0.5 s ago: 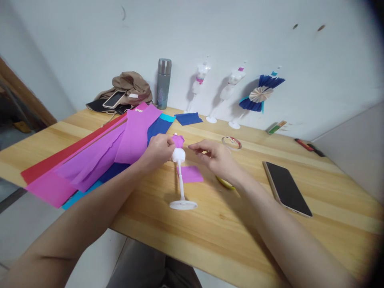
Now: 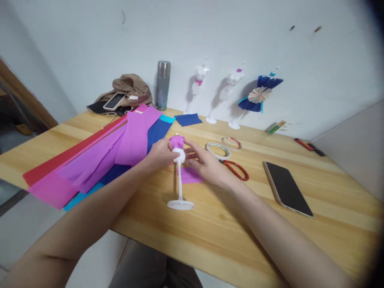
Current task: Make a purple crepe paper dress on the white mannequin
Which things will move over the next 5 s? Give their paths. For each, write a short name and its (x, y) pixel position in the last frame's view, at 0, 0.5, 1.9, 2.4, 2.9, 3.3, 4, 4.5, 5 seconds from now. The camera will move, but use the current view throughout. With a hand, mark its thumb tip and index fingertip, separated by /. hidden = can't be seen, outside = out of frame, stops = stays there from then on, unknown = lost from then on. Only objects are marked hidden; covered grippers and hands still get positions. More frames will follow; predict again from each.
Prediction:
white mannequin with purple paper bodice: (179, 157) (184, 148) stops
left hand: (177, 154)/(171, 151) (182, 147)/(172, 145) (183, 150)/(175, 147) (184, 150)/(175, 148) (184, 151)/(175, 149) (183, 151)/(175, 148) (184, 150)/(175, 149) (185, 148)/(175, 144) (185, 149)/(178, 139)
right hand: (189, 161)/(179, 142) (199, 154)/(188, 144) (206, 153)/(189, 143) (204, 149)/(188, 144) (203, 151)/(188, 143) (202, 150)/(188, 143) (202, 149)/(196, 141) (200, 150)/(196, 141) (199, 151)/(188, 142)

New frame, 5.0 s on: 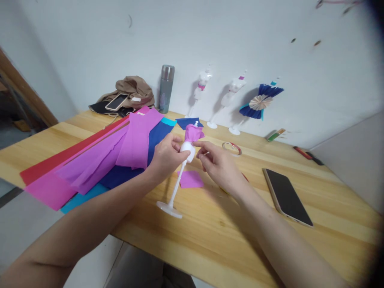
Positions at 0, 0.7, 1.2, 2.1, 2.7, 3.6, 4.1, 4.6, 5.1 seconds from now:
left hand: (187, 153)/(180, 143) (186, 153)/(181, 146) (186, 156)/(186, 146) (187, 154)/(182, 152) (187, 152)/(181, 151) (185, 153)/(190, 149) (185, 155)/(188, 150) (184, 156)/(187, 149) (183, 157)/(190, 145)
right hand: (201, 155)/(190, 146) (198, 156)/(186, 146) (196, 157)/(187, 149) (197, 159)/(189, 146) (197, 158)/(188, 146) (197, 159)/(188, 148) (196, 156)/(187, 150) stops

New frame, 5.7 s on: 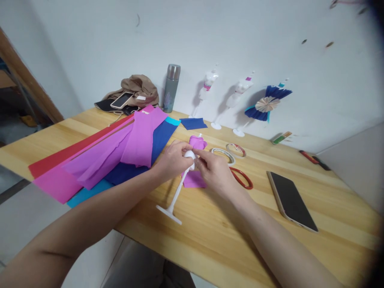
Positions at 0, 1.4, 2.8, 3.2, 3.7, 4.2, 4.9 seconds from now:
white mannequin with purple paper bodice: (190, 157) (190, 158) (194, 153) (197, 154) (199, 157) (200, 158) (200, 153)
left hand: (187, 158)/(193, 150) (189, 156)/(196, 155) (189, 154)/(200, 146) (191, 156)/(198, 144) (192, 158)/(203, 145) (194, 161)/(209, 146) (194, 157)/(206, 135)
right hand: (198, 160)/(188, 157) (198, 160)/(188, 155) (216, 148)/(206, 141) (212, 147)/(202, 147) (209, 149)/(203, 152) (210, 149)/(207, 152) (219, 148)/(217, 152)

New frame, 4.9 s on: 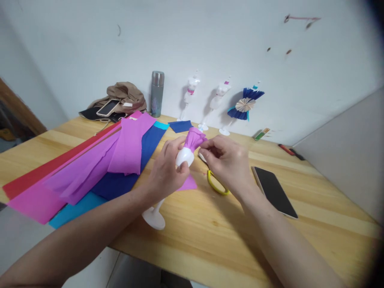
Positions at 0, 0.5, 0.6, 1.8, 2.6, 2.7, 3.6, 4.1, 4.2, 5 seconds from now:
left hand: (180, 161)/(188, 140) (180, 161)/(188, 141) (180, 160)/(187, 140) (181, 157)/(187, 139) (187, 161)/(197, 147) (187, 160)/(196, 145) (195, 165)/(186, 134) (177, 141)/(177, 150) (181, 141)/(177, 151) (183, 140)/(191, 153)
right hand: (203, 150)/(201, 154) (196, 153)/(187, 153) (196, 152)/(187, 152) (195, 147)/(197, 153) (196, 147)/(194, 152) (197, 147)/(194, 151) (193, 151)/(187, 145) (196, 150)/(188, 144) (195, 151)/(187, 145) (191, 143)/(192, 142)

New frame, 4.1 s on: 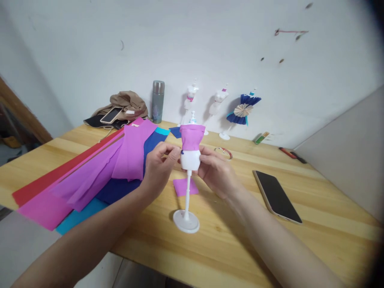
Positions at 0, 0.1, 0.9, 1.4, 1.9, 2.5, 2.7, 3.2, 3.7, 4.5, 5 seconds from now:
white mannequin with purple paper bodice: (190, 159) (190, 159) (189, 158) (182, 161) (181, 161) (214, 142) (231, 132) (213, 138) (197, 147) stops
small purple crepe paper piece: (185, 187) (185, 187) (185, 187) (185, 187) (185, 187) (187, 170) (186, 170) (179, 164) (169, 156) stops
left hand: (179, 148)/(179, 156) (182, 148)/(178, 157) (184, 146)/(192, 159) (180, 144)/(184, 155) (182, 146)/(183, 156) (176, 148)/(178, 152) (176, 158)/(179, 151) (168, 162)/(169, 162) (174, 143)/(177, 139) (190, 120)/(197, 117) (202, 122)/(208, 121)
right hand: (197, 156)/(189, 150) (196, 157)/(188, 151) (192, 149)/(192, 148) (185, 157)/(187, 151) (184, 159)/(189, 154) (224, 139)/(228, 123) (235, 131)/(246, 117) (217, 138)/(225, 126) (203, 146)/(206, 131) stops

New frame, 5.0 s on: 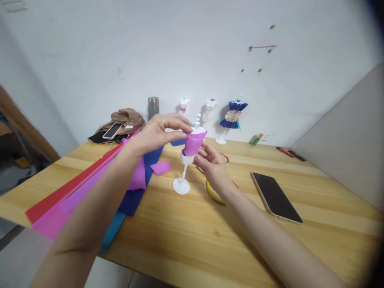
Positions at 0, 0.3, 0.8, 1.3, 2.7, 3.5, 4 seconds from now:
left hand: (187, 135)/(192, 134) (188, 132)/(191, 130) (186, 129)/(186, 131) (191, 129)/(188, 125) (206, 133)/(205, 136) (207, 134)/(205, 138) (203, 132)/(201, 134)
right hand: (193, 155)/(194, 142) (193, 154)/(194, 141) (192, 154)/(192, 142) (192, 154)/(193, 141) (204, 151)/(204, 142) (208, 142)/(207, 143) (216, 136)/(208, 137)

